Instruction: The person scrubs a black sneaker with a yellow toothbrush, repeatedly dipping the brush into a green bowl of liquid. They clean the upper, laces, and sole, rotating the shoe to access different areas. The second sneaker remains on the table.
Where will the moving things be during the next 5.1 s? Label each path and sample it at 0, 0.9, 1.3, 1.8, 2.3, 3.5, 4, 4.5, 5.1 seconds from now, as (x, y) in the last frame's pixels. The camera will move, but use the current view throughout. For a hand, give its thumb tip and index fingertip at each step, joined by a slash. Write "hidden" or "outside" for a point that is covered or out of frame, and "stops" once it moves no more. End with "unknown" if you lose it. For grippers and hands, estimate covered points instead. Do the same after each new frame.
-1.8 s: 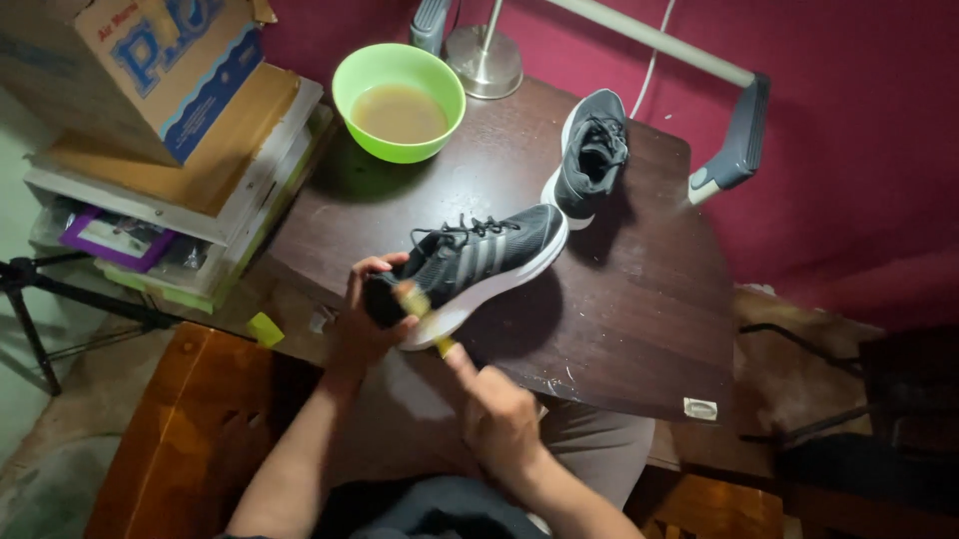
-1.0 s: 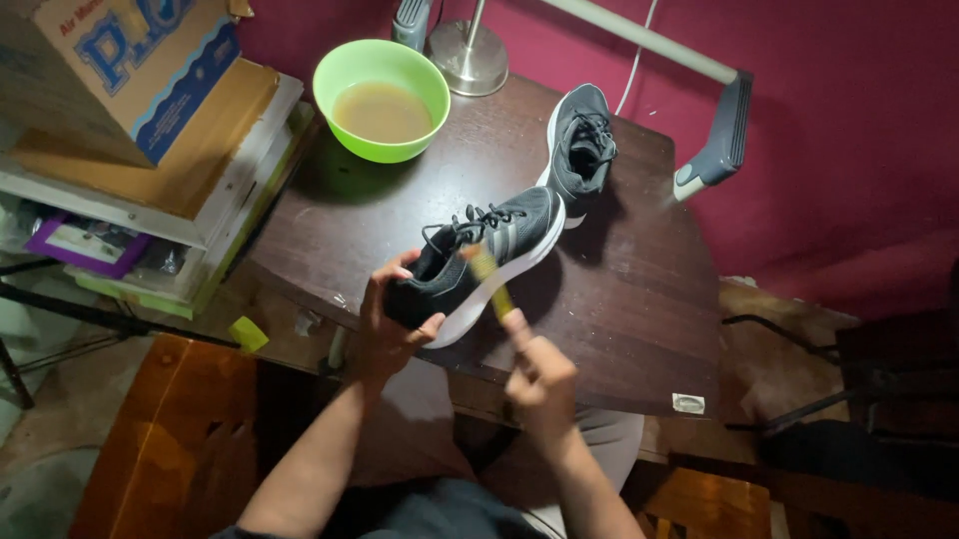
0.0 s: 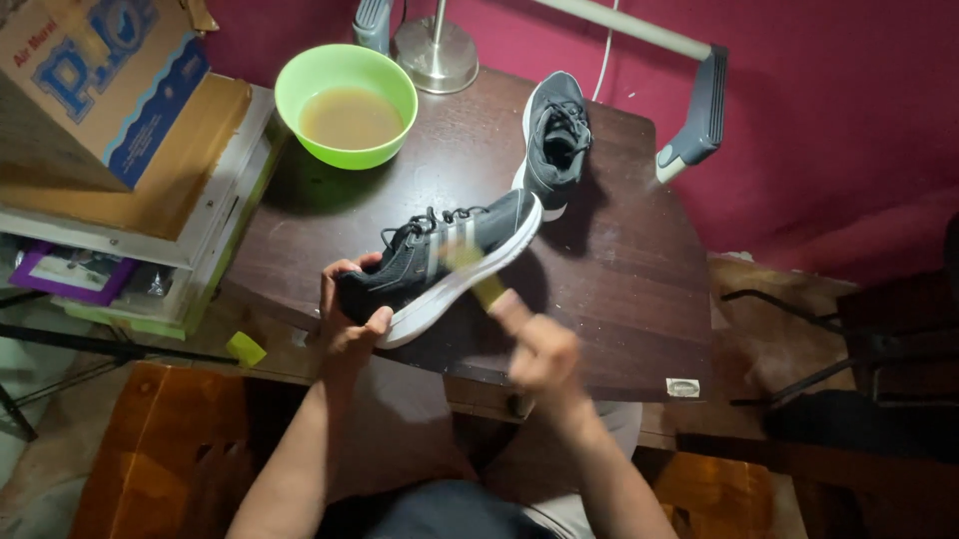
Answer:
black sneaker with white sole: (442, 265) (433, 257) (436, 258) (434, 260) (433, 257) (436, 257) (417, 335) (425, 339) (427, 344)
yellow toothbrush: (482, 281) (472, 277) (445, 302) (445, 306) (470, 264) (414, 324) (556, 303) (487, 340) (509, 331)
left hand: (390, 305)/(355, 271) (373, 297)/(348, 266) (377, 301)/(350, 268) (378, 300)/(351, 268) (379, 293)/(353, 267) (381, 302)/(351, 271) (399, 435)/(380, 327) (424, 402)/(393, 312) (427, 404)/(383, 332)
right hand: (529, 329)/(499, 304) (517, 336)/(493, 297) (501, 357)/(474, 316) (499, 357)/(466, 325) (514, 325)/(489, 285) (468, 370)/(442, 348) (567, 355)/(568, 324) (531, 393)/(516, 360) (544, 384)/(530, 355)

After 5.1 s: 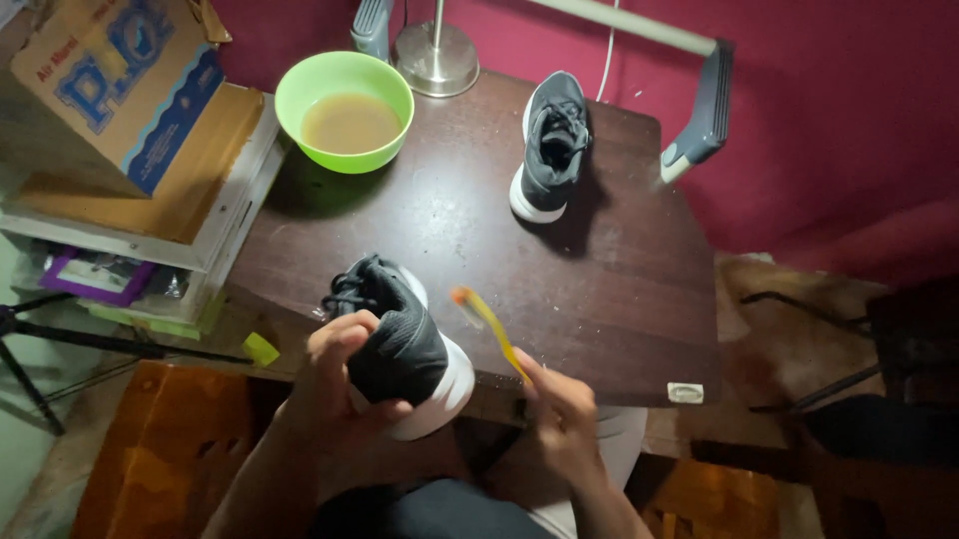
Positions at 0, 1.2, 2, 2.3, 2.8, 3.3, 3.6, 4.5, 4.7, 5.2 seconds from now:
black sneaker with white sole: (402, 344) (463, 318) (446, 301) (446, 298) (446, 303) (448, 305) (448, 307) (464, 353) (464, 365) (476, 377)
yellow toothbrush: (496, 332) (608, 306) (534, 275) (537, 261) (551, 272) (517, 295) (514, 293) (682, 326) (674, 325) (663, 328)
left hand: (402, 404)/(355, 332) (501, 271)/(538, 182) (480, 232)/(517, 174) (477, 239)/(521, 176) (477, 241)/(518, 178) (483, 245)/(523, 183) (481, 248)/(523, 188) (533, 355)/(577, 296) (511, 370)/(579, 321) (469, 328)/(471, 282)
right hand: (530, 386)/(516, 356) (621, 363)/(622, 331) (566, 326)/(551, 293) (561, 321)/(550, 286) (570, 323)/(562, 293) (549, 347)/(534, 316) (549, 347)/(537, 317) (658, 368)/(685, 343) (653, 370)/(678, 344) (642, 369)/(681, 341)

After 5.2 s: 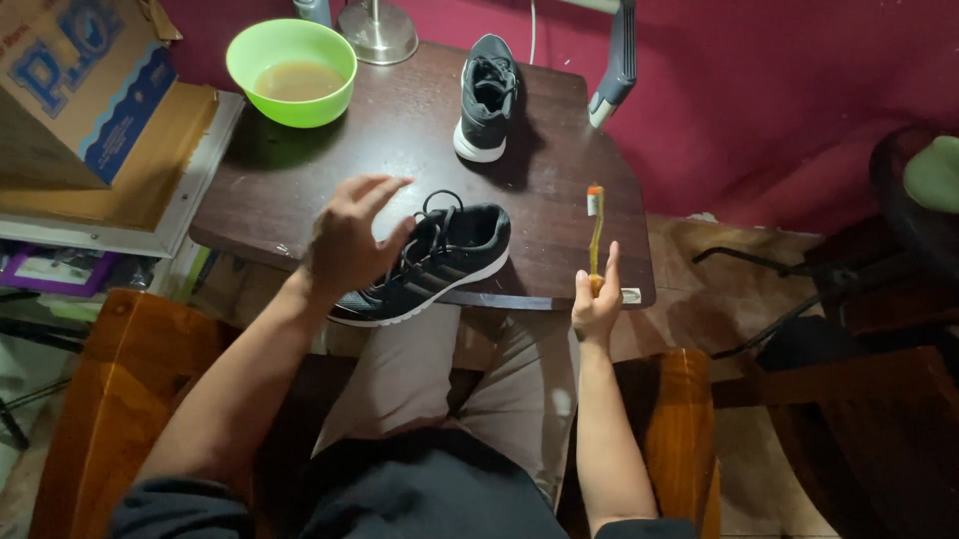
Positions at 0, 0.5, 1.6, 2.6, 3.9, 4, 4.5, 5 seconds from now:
black sneaker with white sole: (427, 266) (423, 269) (434, 257) (606, 150) (476, 83) stops
black sneaker with white sole: (487, 97) (487, 97) (487, 97) (491, 88) (378, 213) stops
yellow toothbrush: (596, 235) (556, 172) (537, 171) (738, 227) (457, 238) (410, 260) (393, 233) (418, 197)
left hand: (416, 222)/(413, 178) (471, 231)/(470, 208) (463, 229)/(467, 220) (503, 152)/(492, 85) (304, 217)/(279, 223) stops
right hand: (583, 275)/(613, 245) (504, 222)/(524, 221) (479, 251)/(506, 224) (635, 205)/(673, 224) (466, 283)/(466, 253) (425, 336)/(423, 271) (403, 289)/(407, 244) (449, 273)/(425, 215)

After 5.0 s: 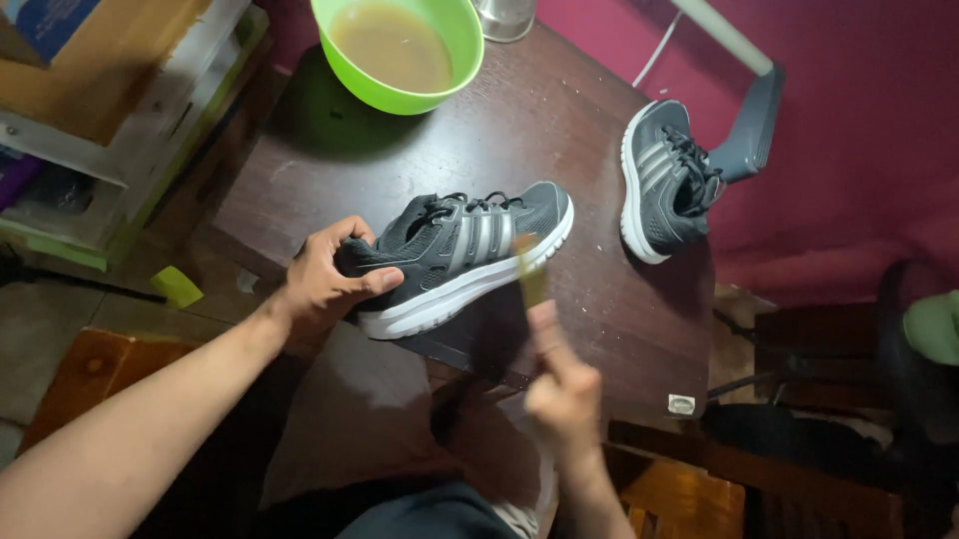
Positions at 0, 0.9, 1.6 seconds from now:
yellow toothbrush: (533, 279) (455, 302) (593, 143)
left hand: (398, 274)/(359, 267) (402, 277)/(368, 262) (433, 343)/(408, 311)
right hand: (550, 385)/(542, 309) (501, 412)/(476, 334) (618, 218)/(629, 209)

